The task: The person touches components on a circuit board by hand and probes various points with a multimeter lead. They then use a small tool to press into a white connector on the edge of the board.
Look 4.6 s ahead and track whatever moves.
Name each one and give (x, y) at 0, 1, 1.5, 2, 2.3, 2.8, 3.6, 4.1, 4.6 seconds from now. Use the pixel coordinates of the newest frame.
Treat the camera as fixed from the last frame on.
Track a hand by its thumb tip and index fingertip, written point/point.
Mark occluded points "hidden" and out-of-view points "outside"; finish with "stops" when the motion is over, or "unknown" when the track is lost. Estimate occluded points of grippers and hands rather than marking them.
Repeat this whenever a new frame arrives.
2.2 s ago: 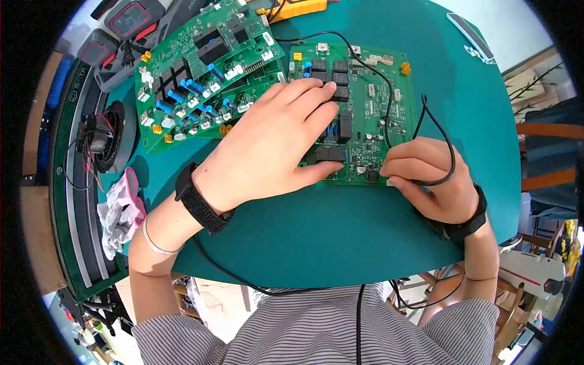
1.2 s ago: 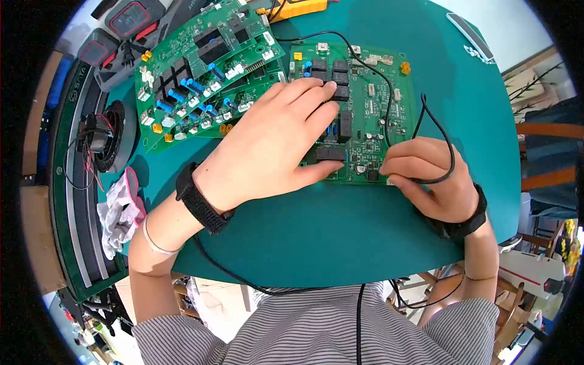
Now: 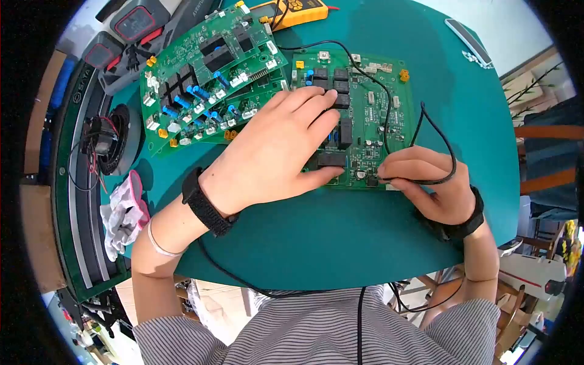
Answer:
right hand: (390, 186)/(386, 175) (388, 180)/(387, 170) (389, 186)/(373, 171) (388, 177)/(382, 164) (385, 180)/(383, 168) (386, 183)/(383, 172) (383, 180)/(379, 169) stops

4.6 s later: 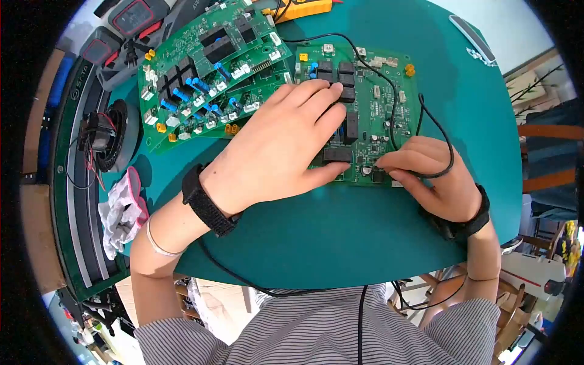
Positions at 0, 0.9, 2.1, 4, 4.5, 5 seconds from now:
black multimeter probe lead: (414, 173) (422, 183) (428, 168) (415, 175) (417, 182) (417, 181)
right hand: (392, 175)/(386, 164) (392, 185)/(395, 177) (400, 170)/(406, 167) (387, 184)/(384, 166) (390, 185)/(393, 175) (390, 184)/(394, 176)

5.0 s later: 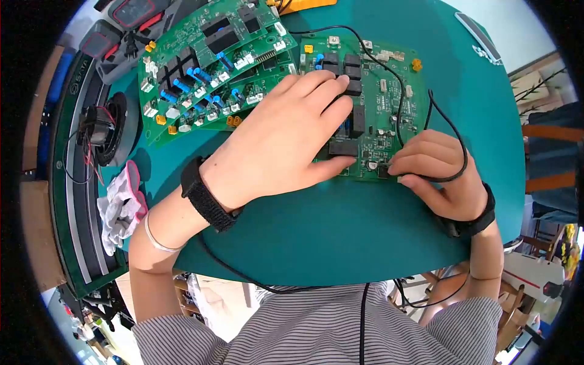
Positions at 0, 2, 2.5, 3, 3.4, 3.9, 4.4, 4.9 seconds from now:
black multimeter probe lead: (424, 178) (425, 170) (425, 170) (424, 166) (429, 169) (420, 180) (416, 176) (426, 175)
right hand: (396, 180)/(400, 172) (398, 173)/(399, 166) (398, 172)/(399, 165) (399, 169)/(398, 163) (401, 170)/(400, 163) (396, 182)/(390, 169) (395, 181)/(386, 164) (399, 175)/(401, 166)

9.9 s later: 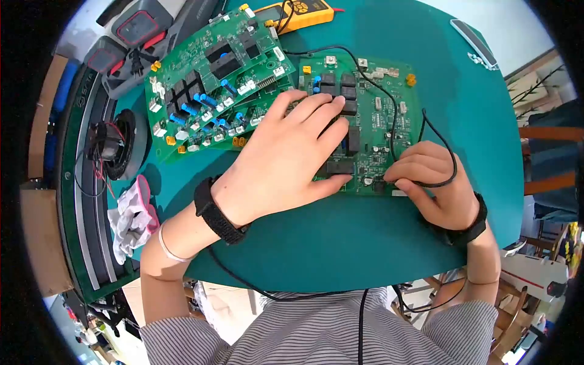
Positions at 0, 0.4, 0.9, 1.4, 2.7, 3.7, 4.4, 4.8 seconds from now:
green circuit board: (359, 127) (359, 127) (361, 129) (369, 142) (404, 178) (365, 148) (398, 160) (397, 161)
black multimeter probe lead: (420, 183) (420, 182) (429, 175) (492, 137) (240, 27) (174, 95) (188, 122) (309, 159)
left hand: (336, 172)/(345, 121) (339, 143)/(321, 117) (367, 149)/(322, 140) (367, 158)/(328, 142) (262, 61)/(268, 64) (194, 95)/(198, 82) (187, 133)/(212, 96) (305, 165)/(315, 151)
right hand: (393, 184)/(396, 178) (394, 184)/(397, 178) (401, 173)/(406, 171) (473, 130)/(471, 118) (294, 83)/(297, 59) (328, 110)/(330, 65) (368, 142)/(375, 110) (346, 118)/(364, 107)

